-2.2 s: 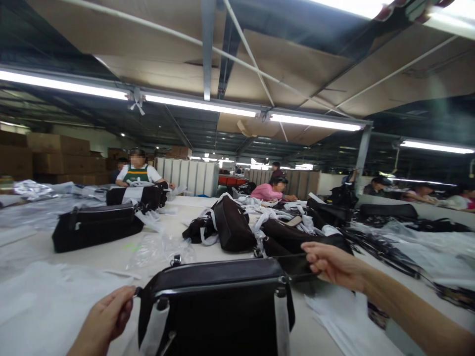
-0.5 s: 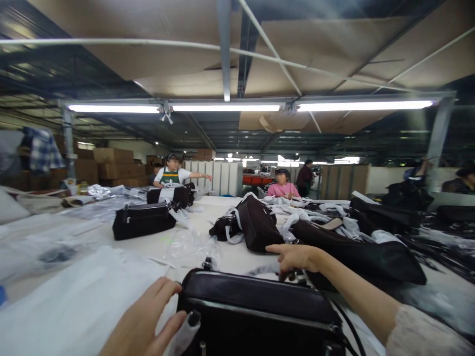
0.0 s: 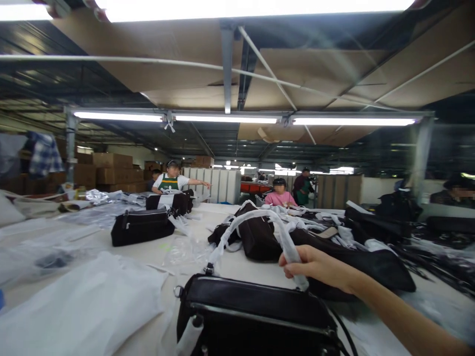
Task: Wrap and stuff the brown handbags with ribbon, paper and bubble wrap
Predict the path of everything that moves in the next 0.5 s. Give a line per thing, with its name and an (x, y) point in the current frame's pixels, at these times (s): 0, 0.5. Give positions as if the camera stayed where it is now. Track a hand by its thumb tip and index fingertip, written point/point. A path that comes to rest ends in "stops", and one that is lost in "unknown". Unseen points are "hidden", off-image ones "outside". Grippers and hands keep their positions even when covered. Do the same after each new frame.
right hand: (285, 271)/(285, 272) (319, 326)/(310, 336)

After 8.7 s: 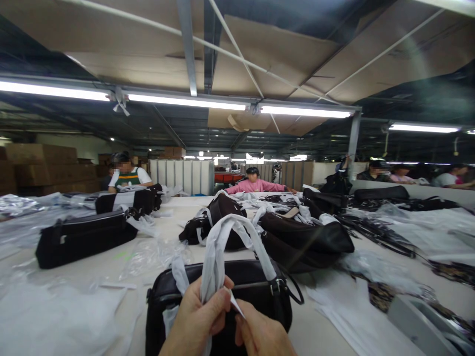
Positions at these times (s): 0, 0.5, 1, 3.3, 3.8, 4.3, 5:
dark brown handbag with white-wrapped handles: (220, 309) (220, 309) (221, 308) (221, 288) (231, 279) (240, 281) (229, 279)
white ribbon strip: (235, 302) (234, 305) (232, 303) (227, 199) (238, 187) (241, 181) (231, 175)
left hand: (232, 284)/(230, 287) (232, 283)/(232, 289) (229, 299)/(229, 295) (219, 187)/(213, 197) (233, 174)/(231, 184) (239, 172)/(233, 181) (226, 171)/(228, 173)

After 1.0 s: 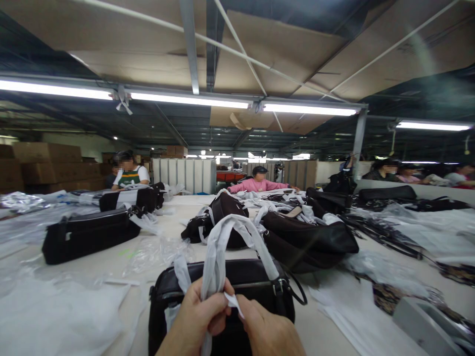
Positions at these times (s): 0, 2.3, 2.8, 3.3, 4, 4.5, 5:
dark brown handbag with white-wrapped handles: (223, 308) (223, 287) (233, 278) (243, 281) (231, 279) (227, 281) (223, 283)
white ribbon strip: (234, 303) (229, 198) (240, 185) (244, 180) (233, 173) (227, 179) (225, 185)
left hand: (231, 298)/(231, 294) (221, 186)/(215, 195) (235, 172)/(234, 183) (242, 170)/(235, 180) (228, 170)/(230, 171) (222, 173)/(225, 179) (218, 176)/(222, 182)
right hand: (243, 316)/(232, 300) (228, 186)/(225, 192) (228, 203)/(234, 197) unknown

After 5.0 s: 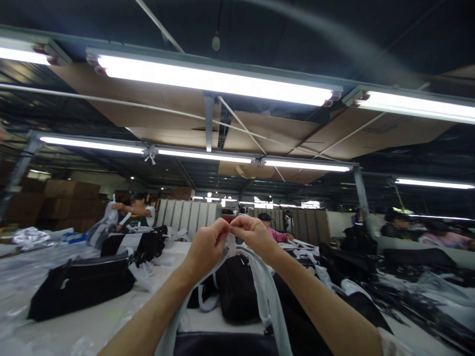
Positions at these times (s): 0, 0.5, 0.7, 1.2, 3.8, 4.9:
dark brown handbag with white-wrapped handles: (224, 347) outside outside outside outside outside
white ribbon strip: (231, 241) (230, 226) (229, 235) (230, 250) hidden hidden
left hand: (226, 233)/(228, 239) (226, 228)/(233, 223) (227, 228)/(228, 232) (226, 251)/(230, 259) outside outside
right hand: (227, 229)/(230, 231) (224, 211)/(228, 218) (223, 218)/(229, 225) (229, 209)/(228, 224) outside outside

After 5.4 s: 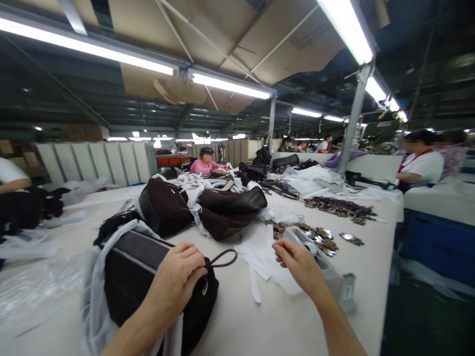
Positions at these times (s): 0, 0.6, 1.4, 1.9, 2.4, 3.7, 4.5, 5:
dark brown handbag with white-wrapped handles: (157, 292) (121, 276) (119, 283) (121, 286) (121, 286) (114, 284) (113, 285) (119, 287)
small white paper sleeve: hidden hidden (251, 255) (245, 263) (233, 261) (204, 251) (200, 259) (193, 271)
left hand: (205, 264)/(200, 277) (181, 271)/(179, 277) (176, 269)/(174, 282) (176, 270)/(174, 282) (177, 271)/(174, 283) (172, 272)/(179, 280) (182, 277)/(187, 285) (181, 279)/(187, 279)
right hand: (273, 245)/(271, 254) (243, 279)/(238, 268) (257, 265)/(254, 269) (244, 256)/(244, 261) (230, 254)/(229, 267) (213, 244)/(204, 248) (210, 253)/(202, 256) (193, 285)/(187, 270)

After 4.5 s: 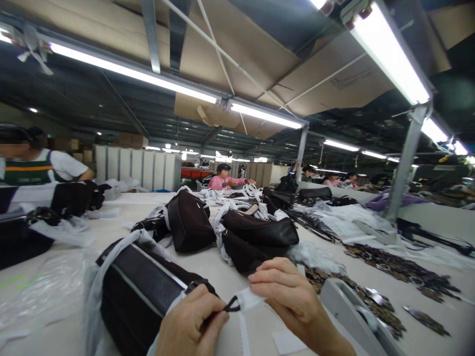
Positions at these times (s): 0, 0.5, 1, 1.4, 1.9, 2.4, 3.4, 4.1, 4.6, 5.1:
dark brown handbag with white-wrapped handles: (154, 300) (158, 304) (161, 304) (164, 304) (164, 304) (161, 306) outside outside outside outside
small white paper sleeve: (249, 298) (236, 309) (229, 307) (229, 306) (224, 306) (234, 309) hidden hidden hidden hidden
left hand: (222, 313)/(227, 325) (218, 314)/(225, 317) (188, 317)/(217, 296) (194, 317)/(218, 291) (202, 309)/(218, 298) (206, 306)/(219, 302) unknown
right hand: (260, 293)/(252, 295) (240, 331)/(233, 308) (238, 303)/(231, 309) (240, 302)/(231, 308) (231, 300)/(223, 304) (234, 319)/(226, 277) outside outside unknown

